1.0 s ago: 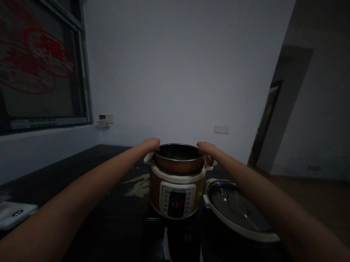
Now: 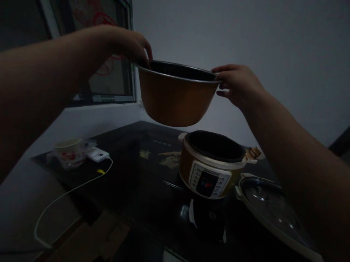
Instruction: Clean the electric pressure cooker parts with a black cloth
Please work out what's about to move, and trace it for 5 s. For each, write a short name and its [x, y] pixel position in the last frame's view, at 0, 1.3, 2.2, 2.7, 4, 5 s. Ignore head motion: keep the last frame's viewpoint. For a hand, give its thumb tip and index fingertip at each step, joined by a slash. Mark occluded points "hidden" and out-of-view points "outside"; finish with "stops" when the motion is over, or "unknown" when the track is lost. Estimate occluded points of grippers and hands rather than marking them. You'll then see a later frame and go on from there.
copper-colored inner pot with black interior: [178, 93] [149, 176] [149, 174] [149, 174] [149, 174] [145, 171]
black cloth with pale edge: [208, 221] [208, 221] [208, 221] [208, 221] [132, 197] [143, 201]
left hand: [150, 65]/[147, 60] [135, 156]/[136, 154] [147, 149]/[148, 143] [200, 222]/[203, 206] [119, 202]/[141, 177] [139, 212]/[151, 200]
right hand: [213, 80]/[209, 73] [172, 179]/[172, 173] [203, 196]/[197, 192] [221, 221]/[220, 216] [194, 197]/[190, 193] [152, 146]/[142, 143]

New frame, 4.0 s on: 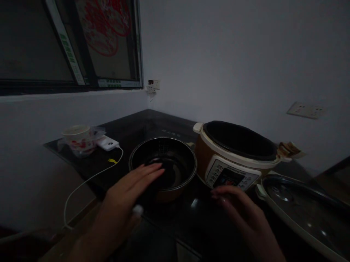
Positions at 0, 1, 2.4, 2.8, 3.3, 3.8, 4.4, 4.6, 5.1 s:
black cloth with pale edge: [149, 195] [157, 194] [168, 179] [147, 154] [154, 172] [165, 175] [164, 170] [181, 180] [181, 181]
left hand: [134, 200]/[158, 174] [153, 205]/[164, 193] [175, 193]/[176, 179] [143, 170]/[153, 159] [152, 188]/[159, 177] [171, 185]/[173, 180] [168, 185]/[171, 175] [186, 191]/[188, 177] [184, 184]/[187, 180]
right hand: [222, 201]/[215, 195] [168, 137]/[156, 133] [177, 142]/[156, 134] [173, 139]/[153, 133] [170, 138]/[150, 132] [175, 136]/[156, 129] [183, 140]/[165, 129] [184, 143]/[167, 130] [188, 149]/[168, 133]

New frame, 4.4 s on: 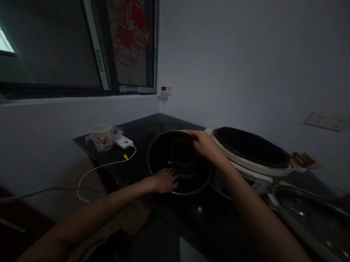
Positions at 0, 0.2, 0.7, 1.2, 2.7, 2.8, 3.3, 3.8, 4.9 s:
copper-colored inner pot with black interior: [179, 162] [180, 162] [180, 164] [176, 162] [174, 166] [175, 165] [179, 164] [172, 159] [175, 164]
black cloth with pale edge: [174, 170] [191, 181] [190, 181] [163, 159] [169, 175] [182, 186] [184, 184] [164, 180] [194, 177]
left hand: [179, 185]/[181, 175] [196, 190]/[197, 178] [194, 184]/[197, 181] [169, 171]/[170, 165] [172, 189]/[178, 183] [185, 194]/[191, 184] [180, 199]/[193, 184] [163, 190]/[174, 184] [201, 181]/[206, 171]
right hand: [196, 142]/[179, 131] [197, 145]/[181, 132] [200, 150]/[183, 134] [198, 153]/[186, 135] [202, 169]/[201, 153] [203, 171]/[203, 155] [205, 168]/[209, 159] [193, 146]/[189, 132] [203, 164]/[200, 147]

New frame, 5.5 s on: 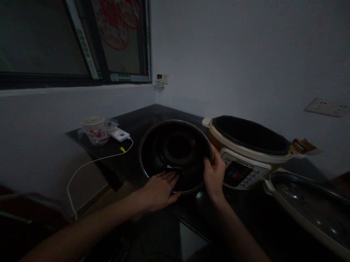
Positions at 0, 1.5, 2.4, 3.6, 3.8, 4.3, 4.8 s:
copper-colored inner pot with black interior: [176, 156] [179, 158] [178, 161] [179, 162] [181, 163] [178, 168] [174, 168]
black cloth with pale edge: [172, 173] [175, 177] [201, 177] [189, 179] [204, 181] [178, 142] [189, 155]
left hand: [181, 193]/[179, 176] [171, 195]/[182, 182] [206, 174]/[215, 167] [191, 190]/[199, 178] [211, 176]/[220, 169] [178, 133]/[187, 124] unknown
right hand: [206, 157]/[205, 141] [201, 140]/[186, 120] [207, 163]/[200, 139] [208, 159]/[206, 142] [208, 160]/[209, 145] [206, 165]/[208, 149] [202, 164]/[202, 148]

